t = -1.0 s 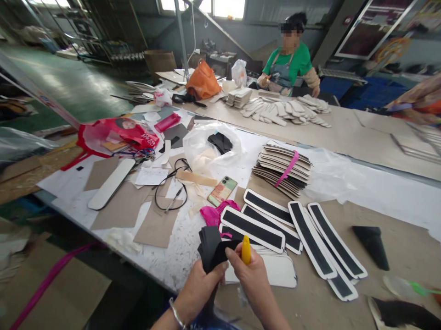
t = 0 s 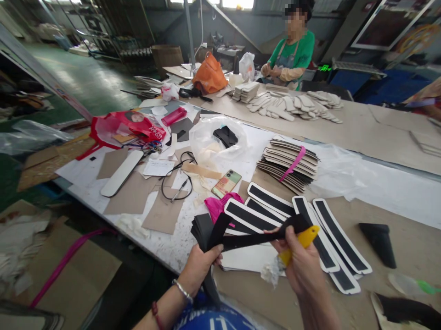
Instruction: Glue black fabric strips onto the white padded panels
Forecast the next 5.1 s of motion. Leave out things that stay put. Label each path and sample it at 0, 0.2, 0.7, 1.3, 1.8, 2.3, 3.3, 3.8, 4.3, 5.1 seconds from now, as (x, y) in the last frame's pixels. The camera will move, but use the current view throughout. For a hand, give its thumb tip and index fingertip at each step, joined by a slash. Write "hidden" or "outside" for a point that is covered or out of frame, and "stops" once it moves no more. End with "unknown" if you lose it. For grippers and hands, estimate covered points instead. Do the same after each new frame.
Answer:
yellow-handled glue brush: (293, 249) (322, 271) (244, 253) (244, 255) (269, 270) (299, 270) (299, 271) (305, 285) (297, 280) (308, 291)
black fabric strip: (255, 239) (300, 280) (251, 277) (249, 275) (246, 265) (253, 258) (253, 257) (256, 257) (251, 255) (250, 258)
left hand: (224, 245)/(220, 255) (219, 248)/(218, 257) (223, 256)/(223, 254) (224, 258)/(225, 254) (223, 251)/(222, 256) (224, 254)/(219, 265) (224, 252)/(221, 266) (225, 252)/(220, 268) (217, 248)/(215, 254) (216, 245)/(207, 257)
right hand: (286, 227)/(285, 232) (294, 259)/(301, 270) (237, 256)/(239, 260) (235, 255)/(237, 255) (261, 265)/(260, 265) (290, 261)/(291, 264) (292, 261)/(294, 266) (302, 276)/(297, 269) (294, 271)/(290, 267) (291, 266)/(301, 285)

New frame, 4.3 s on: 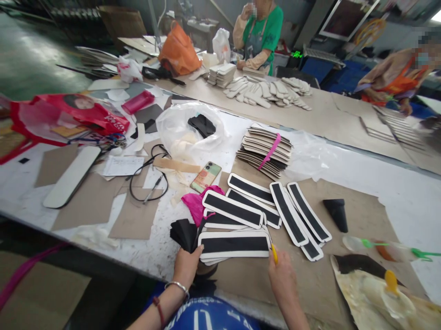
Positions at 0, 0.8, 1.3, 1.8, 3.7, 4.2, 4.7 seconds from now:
yellow-handled glue brush: (276, 259) (285, 270) (278, 256) (268, 252) (404, 298) outside (313, 277)
bundle of black fabric strips: (187, 237) (183, 241) (184, 233) (190, 235) hidden hidden (195, 233)
white padded panel: (234, 244) (233, 250) (232, 237) (236, 208) stops
black fabric strip: (234, 244) (233, 249) (232, 237) (236, 208) stops
left hand: (200, 243)/(198, 250) (197, 244)/(188, 257) (197, 229)/(194, 241) (200, 245)/(197, 254) unknown
right hand: (273, 252)/(269, 249) (269, 251)/(278, 265) (268, 238)/(272, 250) (269, 235)/(259, 241) (401, 308)/(396, 304) outside (308, 275)/(306, 271)

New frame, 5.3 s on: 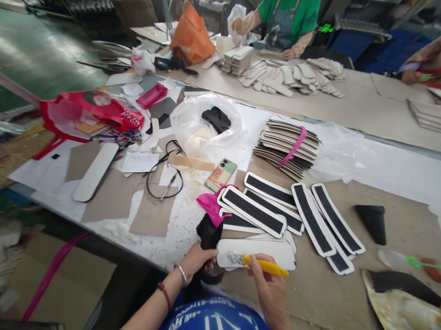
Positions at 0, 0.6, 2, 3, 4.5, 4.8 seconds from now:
yellow-handled glue brush: (256, 263) (253, 265) (282, 262) (309, 296) (242, 252) (299, 273)
black fabric strip: hidden hidden (219, 232) (294, 308) (244, 265) (251, 259)
left hand: (218, 249)/(215, 260) (219, 249)/(215, 262) (218, 249)/(211, 254) (217, 250)/(217, 251) (218, 245)/(217, 252) (216, 245)/(213, 256)
right hand: (254, 260)/(252, 260) (249, 262)/(248, 261) (275, 254)/(268, 255) (296, 302)/(292, 301) (237, 252)/(238, 252) (291, 267)/(288, 268)

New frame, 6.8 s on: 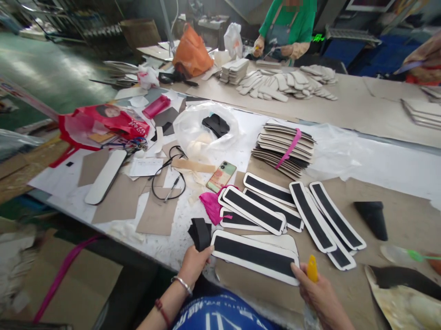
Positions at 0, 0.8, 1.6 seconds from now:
yellow-handled glue brush: (311, 282) (292, 268) (266, 251)
bundle of black fabric strips: (201, 236) (183, 238) (191, 232)
white padded panel: (254, 257) (233, 254) (179, 180)
black fabric strip: (254, 257) (233, 254) (179, 180)
left hand: (212, 244)/(211, 253) (198, 244)/(196, 250) (207, 241)/(202, 255)
right hand: (292, 262)/(299, 276) (275, 255)/(284, 265) (271, 237)/(257, 240)

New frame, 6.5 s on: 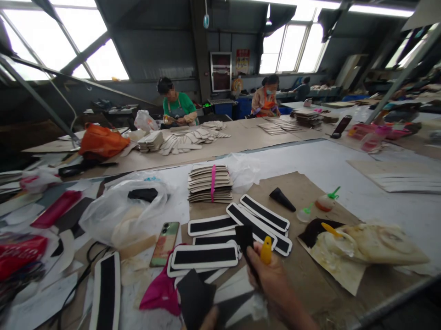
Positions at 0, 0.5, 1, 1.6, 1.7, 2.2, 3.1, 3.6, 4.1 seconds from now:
yellow-handled glue brush: (265, 261) (241, 304) (223, 302) (221, 303) (223, 304) (274, 283) (270, 281) (270, 281) (276, 280)
bundle of black fabric strips: hidden outside (177, 320) (180, 313) (182, 309) (181, 311) (181, 310) (180, 311) hidden
black fabric strip: (247, 266) (228, 318) (219, 314) (219, 314) (219, 314) (237, 304) stops
right hand: (248, 248)/(252, 259) (231, 309)/(236, 318) (217, 306)/(219, 307) (217, 307)/(219, 307) (220, 309)/(223, 308) (268, 282)/(268, 284) (264, 278)/(265, 280) (264, 278)/(266, 281) (269, 276)/(272, 278)

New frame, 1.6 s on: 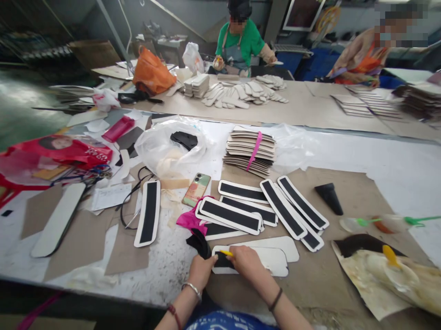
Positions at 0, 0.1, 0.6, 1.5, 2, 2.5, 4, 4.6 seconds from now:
yellow-handled glue brush: (234, 256) (236, 257) (290, 267) (285, 263) (284, 262) (291, 265) (291, 280) (293, 274)
bundle of black fabric strips: (199, 245) (201, 243) (201, 245) (201, 244) (199, 244) hidden (191, 252) (192, 253)
white padded panel: (251, 260) (251, 260) (251, 260) (251, 260) (251, 260) (251, 260) (240, 270) (242, 267)
black fabric strip: (231, 262) (231, 262) (248, 264) (245, 262) (246, 260) (246, 261) (240, 269) (242, 267)
left hand: (216, 253)/(215, 258) (216, 253)/(215, 258) (216, 255)/(214, 268) (214, 252)/(212, 260) (216, 254)/(214, 258) unknown
right hand: (230, 257)/(231, 257) (233, 260)/(234, 260) (285, 264)/(282, 264) (280, 258)/(279, 259) (279, 257)/(279, 260) (286, 258)/(287, 262) (276, 267)/(279, 277) (278, 261)/(283, 274)

